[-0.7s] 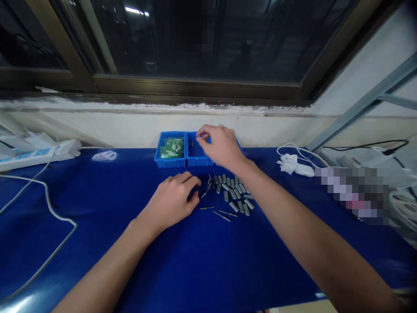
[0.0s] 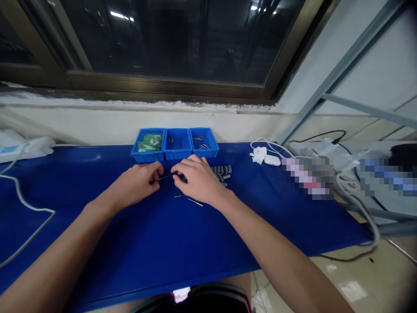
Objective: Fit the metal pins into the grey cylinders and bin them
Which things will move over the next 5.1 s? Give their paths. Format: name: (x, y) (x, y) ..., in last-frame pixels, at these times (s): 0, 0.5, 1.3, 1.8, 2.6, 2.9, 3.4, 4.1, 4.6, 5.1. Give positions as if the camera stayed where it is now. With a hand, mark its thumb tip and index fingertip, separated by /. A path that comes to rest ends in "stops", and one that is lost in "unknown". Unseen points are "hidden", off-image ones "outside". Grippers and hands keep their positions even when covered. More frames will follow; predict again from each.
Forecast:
thin metal pin: (166, 177) (178, 156) hidden hidden hidden hidden hidden hidden hidden hidden
thin metal pin: (179, 182) (179, 182) (178, 174) (198, 147) hidden hidden hidden hidden hidden hidden
thin metal pin: (180, 197) (180, 197) (180, 197) (180, 197) (175, 177) (175, 170) (197, 151) hidden hidden hidden
left hand: (155, 181)/(160, 176) (170, 168)/(163, 166) (169, 178)/(172, 177) (179, 180)/(181, 173) (171, 180)/(174, 176) (174, 171)/(174, 164) (184, 185)/(188, 181) (179, 186)/(185, 182) (176, 185)/(179, 182) (175, 185)/(177, 183)
right hand: (174, 174)/(170, 173) (187, 153)/(190, 161) (191, 153)/(194, 160) (199, 145)/(202, 150) (180, 175)/(182, 179) (183, 164)/(184, 166) (203, 143)/(206, 149) (187, 180)/(181, 180) (185, 180)/(186, 182) (187, 181)/(188, 183)

